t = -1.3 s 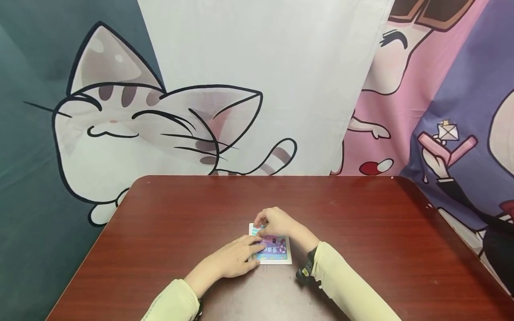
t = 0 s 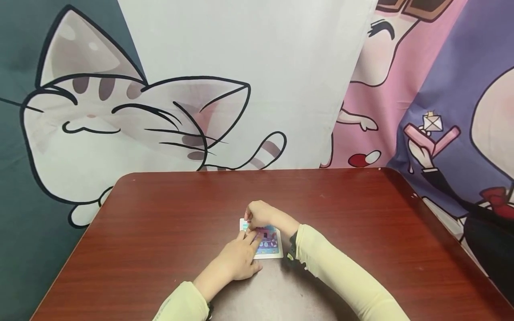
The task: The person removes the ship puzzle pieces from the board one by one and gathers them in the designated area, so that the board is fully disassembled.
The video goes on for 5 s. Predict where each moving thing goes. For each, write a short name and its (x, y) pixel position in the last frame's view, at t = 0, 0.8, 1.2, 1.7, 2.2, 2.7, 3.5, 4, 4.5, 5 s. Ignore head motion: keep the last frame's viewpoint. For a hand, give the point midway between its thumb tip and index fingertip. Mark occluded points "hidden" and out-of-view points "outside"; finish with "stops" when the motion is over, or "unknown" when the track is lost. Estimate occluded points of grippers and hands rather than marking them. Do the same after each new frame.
teal and pink corner puzzle piece: (245, 226) (246, 226) (246, 223) (262, 221) (281, 226) (288, 223) stops
right hand: (245, 228) (244, 226) (247, 221) (262, 220) (281, 225) (289, 223) (290, 222) (290, 222) (290, 221) (279, 217)

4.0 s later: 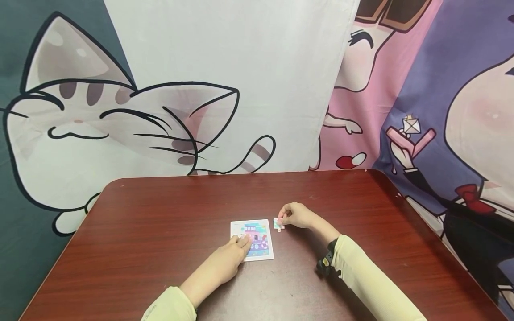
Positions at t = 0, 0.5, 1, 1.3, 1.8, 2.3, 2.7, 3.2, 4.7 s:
right hand: (280, 223) (280, 222) (269, 219) (261, 221) (246, 223) (243, 230) (242, 232) (243, 231) (246, 228)

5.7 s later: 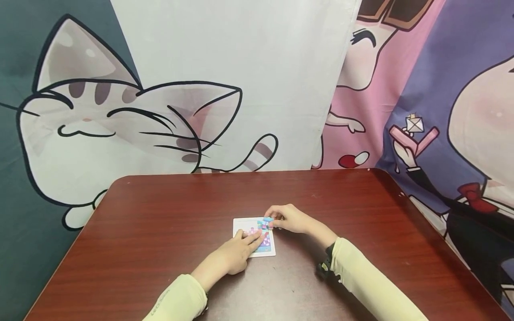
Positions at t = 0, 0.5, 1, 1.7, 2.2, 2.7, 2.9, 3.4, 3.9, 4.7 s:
blue and pink edge puzzle piece: (266, 222) (280, 224) (290, 223) (296, 222) stops
right hand: (267, 222) (280, 225) (291, 225) (296, 222) (296, 222) (296, 222) (296, 221) (289, 219) (271, 223) (261, 228)

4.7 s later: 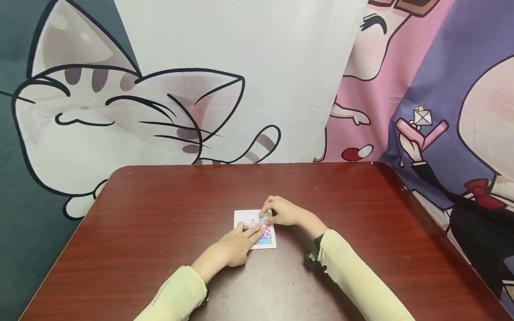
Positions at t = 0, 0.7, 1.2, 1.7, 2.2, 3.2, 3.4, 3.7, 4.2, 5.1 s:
turquoise and yellow corner puzzle piece: (264, 218) (265, 216) (265, 215) (264, 217) (263, 217) (299, 213) (302, 213) (308, 214) stops
left hand: (255, 243) (255, 243) (252, 242) (244, 249) stops
right hand: (263, 222) (263, 220) (262, 219) (261, 221) (261, 219) (296, 214) (300, 215) (305, 216) (311, 216) (311, 216)

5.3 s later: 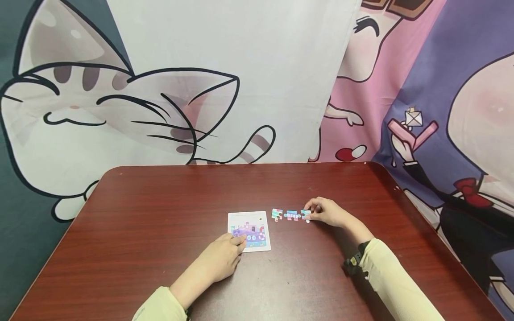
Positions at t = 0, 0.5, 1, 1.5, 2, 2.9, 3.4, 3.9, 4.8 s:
right hand: (306, 216) (305, 211) (289, 211) (269, 214) (252, 219) (234, 230) stops

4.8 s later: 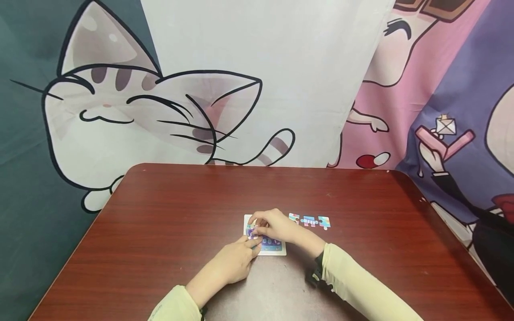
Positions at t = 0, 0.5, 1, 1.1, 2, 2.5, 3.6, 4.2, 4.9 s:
purple and teal edge puzzle piece: (252, 231) (264, 230) (279, 230) (280, 231) (293, 234) stops
right hand: (251, 230) (264, 230) (278, 232) (281, 233) (292, 235) (295, 234) (286, 231) (270, 228) (263, 232)

